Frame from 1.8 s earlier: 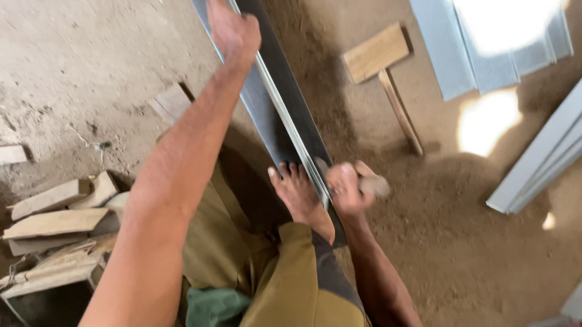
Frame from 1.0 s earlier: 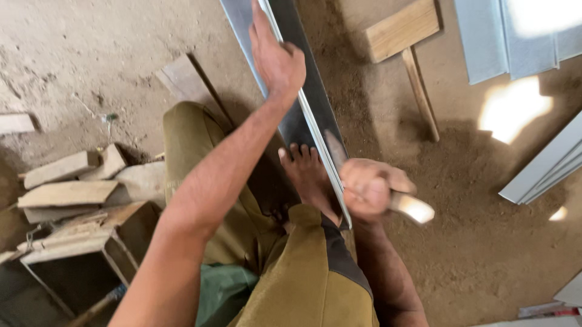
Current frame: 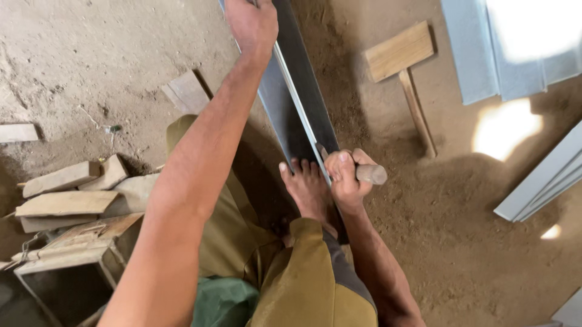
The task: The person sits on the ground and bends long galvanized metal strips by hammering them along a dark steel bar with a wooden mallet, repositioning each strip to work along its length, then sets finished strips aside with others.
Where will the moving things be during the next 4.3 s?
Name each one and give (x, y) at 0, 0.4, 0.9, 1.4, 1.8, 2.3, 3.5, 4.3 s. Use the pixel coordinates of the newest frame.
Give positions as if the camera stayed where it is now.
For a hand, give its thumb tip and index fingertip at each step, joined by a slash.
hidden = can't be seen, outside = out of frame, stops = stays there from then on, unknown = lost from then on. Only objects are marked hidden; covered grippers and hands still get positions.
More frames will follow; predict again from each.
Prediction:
long galvanized metal strip: (291, 89) (295, 100) (303, 122) (310, 132) (310, 140) (309, 136) (304, 133) (335, 125)
wide-blade steel chisel: (347, 167) (356, 156) (367, 187) (346, 163) (377, 168) (340, 107) (313, 50) (391, 126)
thin metal wire: hidden hidden hidden (270, 19) (268, 21) (258, 8) (248, 2) outside
left hand: (261, 2)/outside (265, 39)/outside (286, 79)/(263, 34) (305, 92)/(275, 56) (293, 106)/(275, 71) (293, 106)/(273, 70) (289, 102)/(270, 66) (316, 65)/(279, 16)
right hand: (347, 158)/(351, 176) (349, 148)/(355, 168) (366, 182)/(366, 189) (336, 150)/(341, 164) (371, 152)/(375, 166) (335, 94)/(342, 115) (304, 25)/(312, 46) (350, 206)/(369, 180)

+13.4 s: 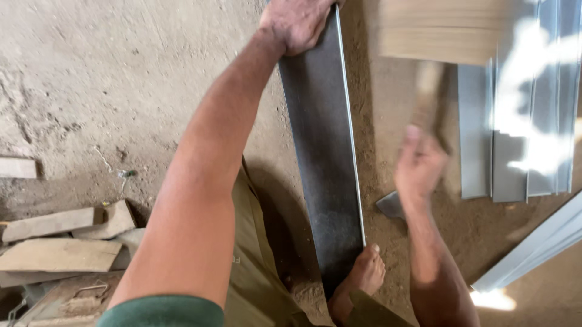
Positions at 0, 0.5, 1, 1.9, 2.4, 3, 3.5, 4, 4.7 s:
long galvanized metal strip: (351, 127) (351, 119) (350, 120) (350, 121) (363, 126) (314, 58) (315, 59) (316, 41) (316, 28)
wooden mallet: (434, 50) (535, 187) (387, 29) (396, 25) (411, 120) (411, 120) (410, 120) outside outside
left hand: (327, 13)/(331, 7) (316, 92)/(355, 64) (338, 99)/(358, 68) (339, 92)/(356, 59) (393, 172)/(370, 157) (353, 60)/outside outside outside outside
right hand: (408, 134)/(398, 159) (520, 186)/(484, 177) (392, 99)/(400, 121) (391, 92)/(391, 107) (375, 240)/(382, 233) (334, 181)/(356, 155) (383, 159)/(410, 146) (411, 74)/(420, 56) outside

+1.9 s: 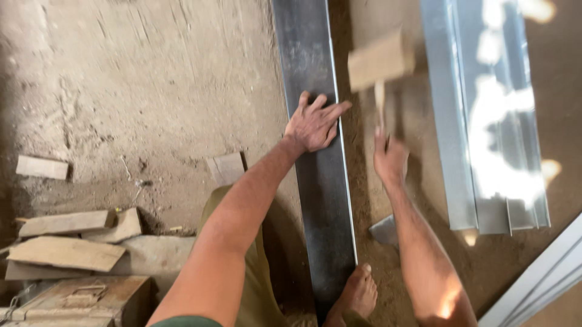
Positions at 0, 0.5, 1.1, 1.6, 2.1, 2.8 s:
long galvanized metal strip: (344, 150) (357, 160) (315, 98) (316, 100) (317, 86) (317, 76)
wooden mallet: (380, 77) (397, 153) (397, 153) (396, 152) (401, 58) outside
thin metal wire: (329, 27) outside hidden hidden outside outside
left hand: (335, 125)/(349, 99) (383, 198)/(363, 185) (346, 101)/(318, 54) outside outside outside
right hand: (379, 129)/(380, 143) (370, 271)/(377, 265) (330, 205)/(350, 182) (375, 188)/(398, 177) (392, 113)/(400, 100) (355, 2)/outside

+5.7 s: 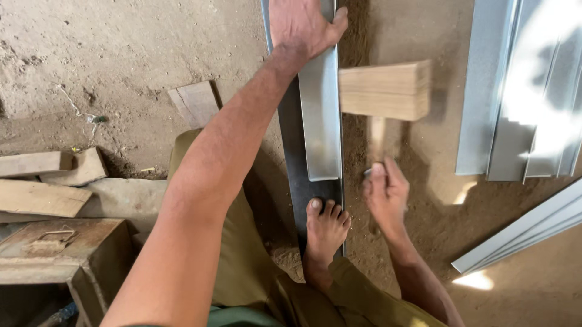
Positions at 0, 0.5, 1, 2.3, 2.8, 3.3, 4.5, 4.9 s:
long galvanized metal strip: hidden hidden (321, 103) (315, 111) (302, 136) (283, 79) (326, 32) (333, 27)
wooden mallet: (382, 107) (371, 153) (391, 179) (382, 161) stops
thin metal wire: hidden hidden hidden (416, 270) (435, 260) (431, 239) hidden hidden
right hand: (375, 170)/(369, 165) (375, 204)/(374, 186) (375, 221)/(375, 208) (387, 200)/(388, 203) (293, 211)/(296, 207) (348, 193)/(374, 174) (339, 190)/(340, 186) (340, 193)/(341, 187)

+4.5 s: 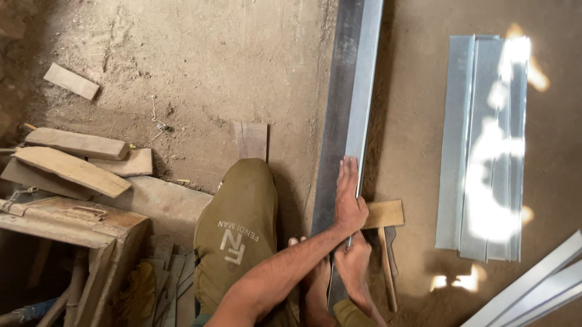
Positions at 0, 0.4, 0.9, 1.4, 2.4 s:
long galvanized metal strip: (361, 118) (366, 116) (361, 114) (361, 112) (343, 133)
left hand: (355, 198)/(353, 157) (357, 198)/(357, 158) (369, 144)/(354, 113) (365, 135)/(359, 106) (366, 132)/(357, 93)
right hand: (346, 240)/(347, 236) (348, 241)/(348, 236) (342, 233)/(344, 234) (340, 233)/(344, 235) (306, 262)/(307, 249)

